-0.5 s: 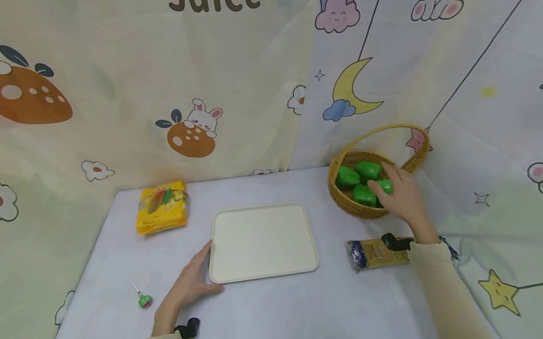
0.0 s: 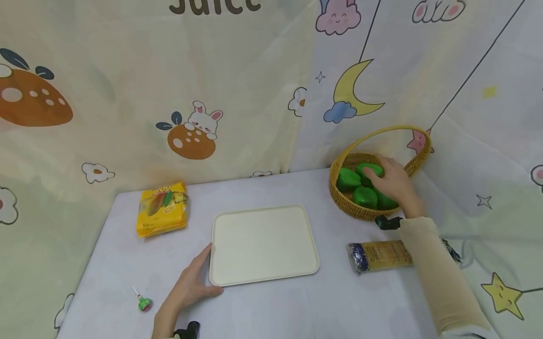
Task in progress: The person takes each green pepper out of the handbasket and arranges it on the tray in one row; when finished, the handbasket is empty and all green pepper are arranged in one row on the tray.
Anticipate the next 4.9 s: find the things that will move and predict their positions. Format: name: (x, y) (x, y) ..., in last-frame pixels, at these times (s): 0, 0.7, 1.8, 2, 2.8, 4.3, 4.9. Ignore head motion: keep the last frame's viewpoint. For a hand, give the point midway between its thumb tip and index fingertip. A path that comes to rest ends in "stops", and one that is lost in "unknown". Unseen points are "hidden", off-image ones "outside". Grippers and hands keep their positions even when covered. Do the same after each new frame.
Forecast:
green bell pepper: (348, 180) (348, 180) hidden hidden (347, 176) (356, 167) (356, 171)
right hand: (373, 161) (358, 163) unknown

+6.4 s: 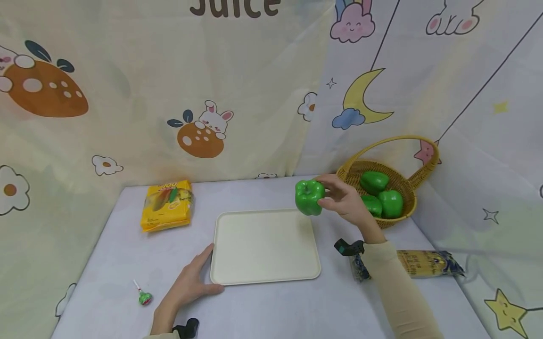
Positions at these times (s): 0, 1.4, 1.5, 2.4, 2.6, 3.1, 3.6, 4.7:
green bell pepper: (310, 197) (264, 216) (260, 218) (238, 233) (235, 232) (232, 230) (228, 227) (223, 227)
right hand: (319, 192) (271, 213) (267, 216) (242, 231) (241, 230) (238, 229) (233, 225) (228, 225)

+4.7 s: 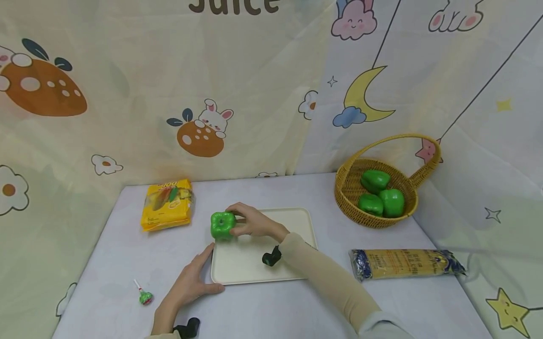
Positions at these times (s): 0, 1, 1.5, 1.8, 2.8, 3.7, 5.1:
right hand: (228, 225) (227, 225) (226, 225) (227, 225) (253, 213) (319, 192) (389, 158)

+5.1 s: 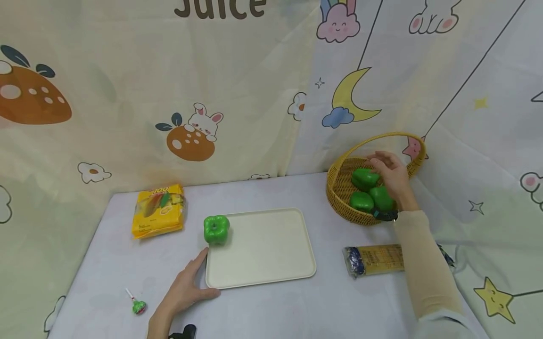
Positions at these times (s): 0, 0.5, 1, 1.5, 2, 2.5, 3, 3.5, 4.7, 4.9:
right hand: (377, 156) (379, 152) (374, 158) (373, 160) (370, 161) (368, 170) (369, 173) (369, 173) (370, 163) (370, 161)

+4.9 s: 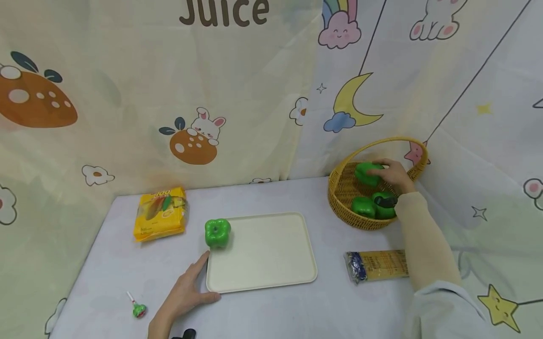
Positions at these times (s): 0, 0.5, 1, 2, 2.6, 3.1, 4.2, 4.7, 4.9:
green bell pepper: (369, 174) (369, 173) (371, 172) (368, 177) (365, 180) (353, 186) (321, 191) (303, 201) (296, 204)
right hand: (372, 166) (373, 162) (376, 160) (373, 168) (369, 172) (357, 178) (322, 185) (301, 196) (295, 200)

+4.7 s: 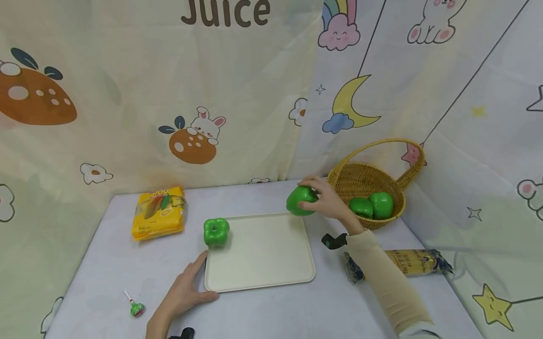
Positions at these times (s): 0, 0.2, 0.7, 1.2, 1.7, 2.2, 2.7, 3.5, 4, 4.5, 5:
green bell pepper: (301, 201) (295, 204) (280, 213) (267, 225) (253, 227) (246, 231) (243, 231) (240, 231) stops
right hand: (300, 196) (293, 199) (275, 211) (258, 223) (245, 227) (238, 233) (235, 234) (231, 236) stops

